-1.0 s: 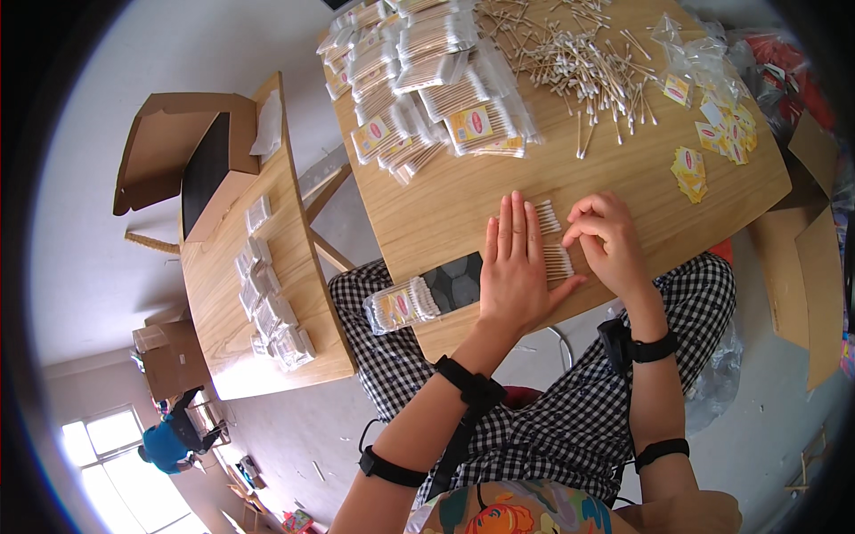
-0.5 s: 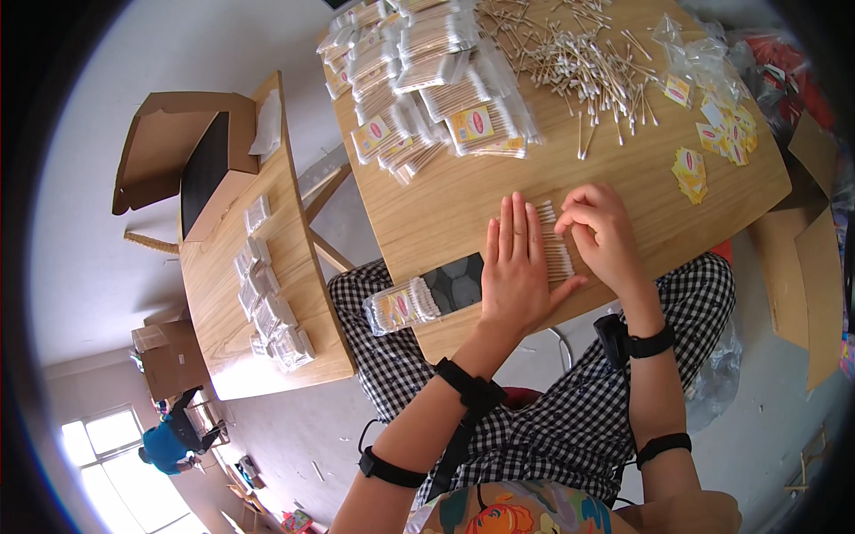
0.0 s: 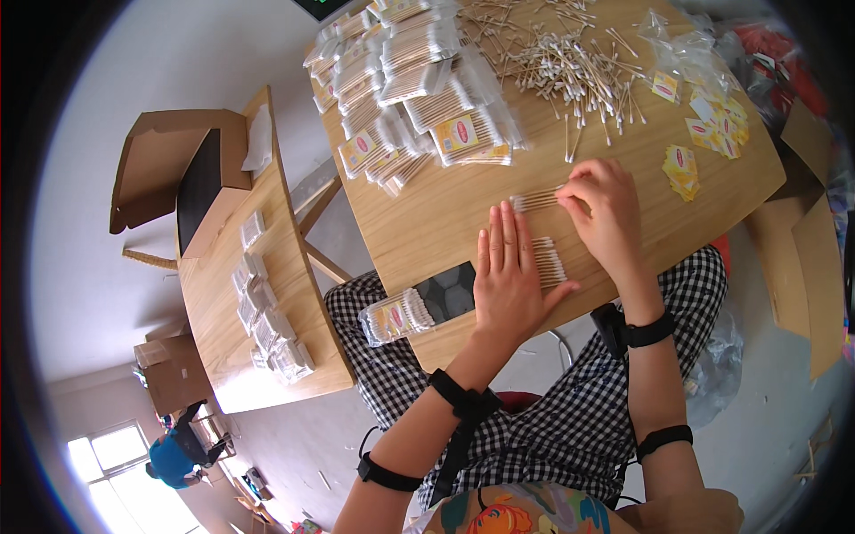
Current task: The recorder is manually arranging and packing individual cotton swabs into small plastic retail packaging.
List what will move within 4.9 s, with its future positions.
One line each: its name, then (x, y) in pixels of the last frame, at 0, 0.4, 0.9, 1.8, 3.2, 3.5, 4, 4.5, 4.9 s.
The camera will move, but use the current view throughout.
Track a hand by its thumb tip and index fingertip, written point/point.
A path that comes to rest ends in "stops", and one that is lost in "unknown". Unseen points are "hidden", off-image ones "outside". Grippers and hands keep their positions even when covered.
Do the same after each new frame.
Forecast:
small bunch of cotton swabs: (540, 199) (568, 179) stops
wide row of cotton swabs: (535, 268) (530, 267) (527, 277) (515, 285) (462, 291) (464, 290) (448, 298) (434, 306) hidden
right hand: (567, 197)/(571, 199) (611, 204)/(595, 184) (589, 245)/(563, 214) (522, 245)/(504, 203) (478, 249)/(444, 215) (482, 252)/(445, 215) (459, 259)/(428, 225) (443, 265)/(417, 232) (398, 277)/(395, 240)

